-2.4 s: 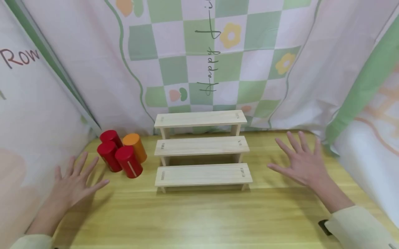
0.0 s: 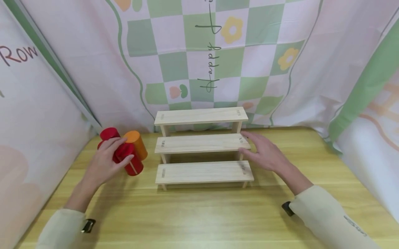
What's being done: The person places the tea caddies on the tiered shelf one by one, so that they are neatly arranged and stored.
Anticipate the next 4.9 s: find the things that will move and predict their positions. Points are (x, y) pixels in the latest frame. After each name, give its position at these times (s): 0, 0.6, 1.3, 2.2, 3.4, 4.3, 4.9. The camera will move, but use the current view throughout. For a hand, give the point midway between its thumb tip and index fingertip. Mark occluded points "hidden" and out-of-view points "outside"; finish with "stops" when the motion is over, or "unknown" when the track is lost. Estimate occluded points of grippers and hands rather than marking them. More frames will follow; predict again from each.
red tea caddy with gold stripe: (130, 160) (130, 159) (130, 159) (134, 158) (134, 146) (137, 137) (153, 135)
left hand: (138, 148) (138, 151) (139, 151) (142, 150) (141, 136) (141, 121) (158, 121)

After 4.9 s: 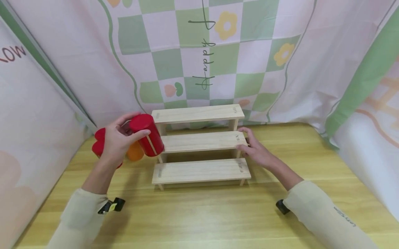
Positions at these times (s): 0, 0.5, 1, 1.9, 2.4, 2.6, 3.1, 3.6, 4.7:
red tea caddy with gold stripe: (147, 135) (159, 135) (163, 136) (180, 133) (189, 133) (193, 132) (202, 130) (206, 128) (219, 125)
left hand: (152, 120) (164, 119) (167, 120) (186, 118) (197, 119) (201, 117) (210, 115) (214, 112) (230, 111)

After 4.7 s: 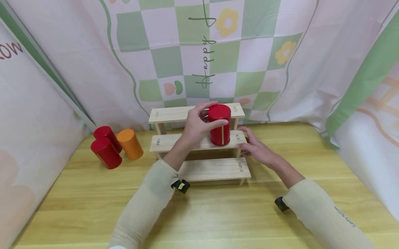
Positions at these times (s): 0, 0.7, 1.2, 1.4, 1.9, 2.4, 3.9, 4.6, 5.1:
left hand: (230, 110) (230, 110) (230, 110) (230, 110) (230, 110) (217, 111) (154, 124) (142, 127) (142, 130)

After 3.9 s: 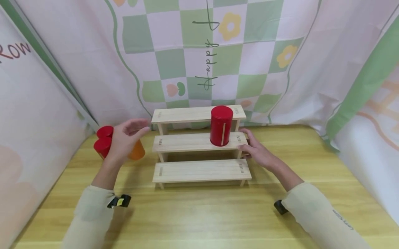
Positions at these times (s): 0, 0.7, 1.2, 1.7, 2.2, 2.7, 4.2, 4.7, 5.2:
orange tea caddy: (134, 147) (134, 147) (133, 145) (133, 145) (136, 145) (136, 142) (135, 134) (136, 133) (137, 130)
left hand: (157, 124) (145, 127) (144, 130) (144, 133) (145, 133) (144, 130) (145, 123) (145, 122) (146, 118)

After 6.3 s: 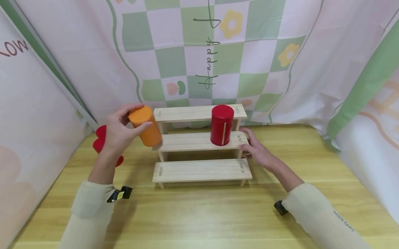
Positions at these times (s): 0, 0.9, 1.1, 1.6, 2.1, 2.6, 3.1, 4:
orange tea caddy: (146, 126) (164, 128) (167, 128) (173, 129) (175, 129) stops
left hand: (155, 113) (175, 115) (176, 115) (183, 117) (187, 117) stops

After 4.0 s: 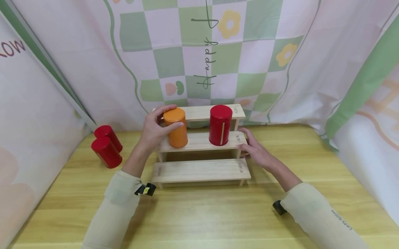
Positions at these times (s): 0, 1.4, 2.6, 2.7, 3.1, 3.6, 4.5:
left hand: (187, 115) (157, 123) (119, 130) (116, 132) (110, 137) (112, 140) (114, 142)

